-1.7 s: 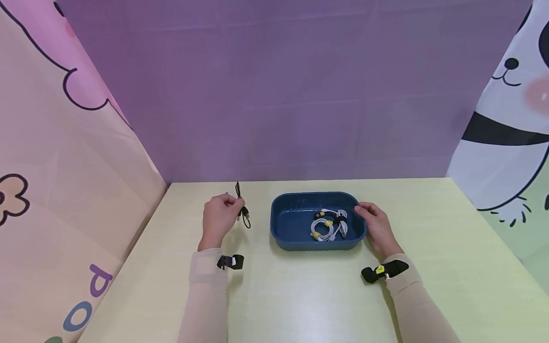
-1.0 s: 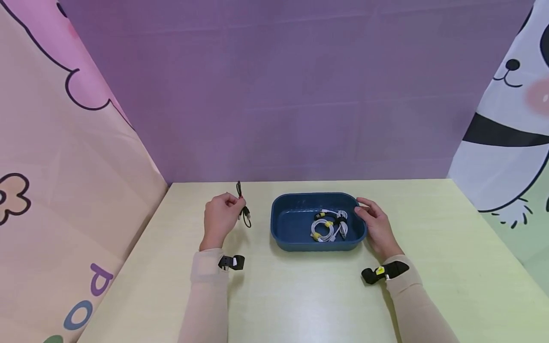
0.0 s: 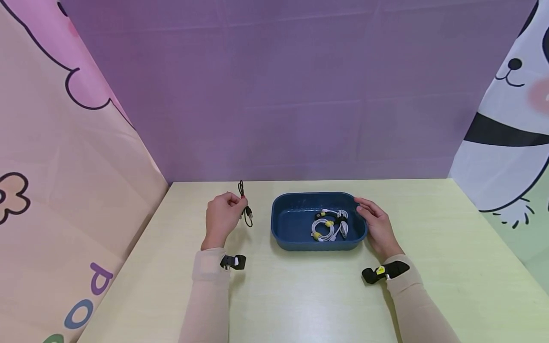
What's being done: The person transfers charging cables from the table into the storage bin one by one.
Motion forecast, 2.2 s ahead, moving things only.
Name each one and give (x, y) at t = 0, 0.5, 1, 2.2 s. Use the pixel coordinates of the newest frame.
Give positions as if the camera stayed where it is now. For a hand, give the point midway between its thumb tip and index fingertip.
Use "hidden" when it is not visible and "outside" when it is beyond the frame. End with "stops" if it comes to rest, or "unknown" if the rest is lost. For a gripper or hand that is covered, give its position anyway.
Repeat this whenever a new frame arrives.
black cable with red tie: (245, 204) (249, 204) (253, 203) (261, 204)
left hand: (238, 202) (241, 202) (245, 202) (254, 203)

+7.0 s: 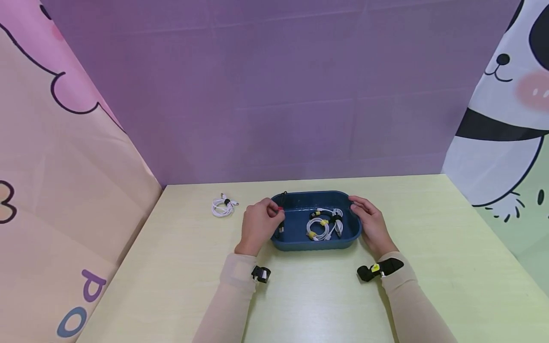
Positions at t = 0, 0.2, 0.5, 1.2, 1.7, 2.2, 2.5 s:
black cable with red tie: (281, 213) (281, 215) (281, 216) (283, 219) (286, 221) (287, 225) (287, 227)

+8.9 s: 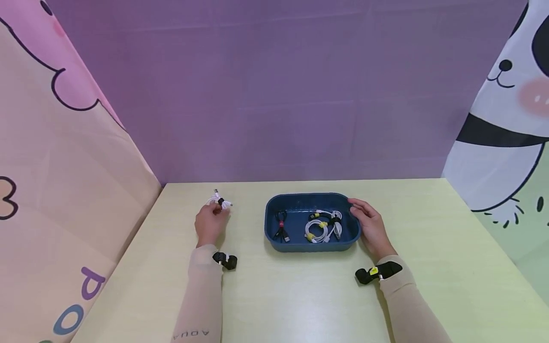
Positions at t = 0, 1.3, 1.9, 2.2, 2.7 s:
white cable with black tie: (219, 202) (220, 202) (223, 194) (225, 190) (228, 185)
left hand: (220, 208) (222, 208) (224, 201) (226, 197) (230, 192)

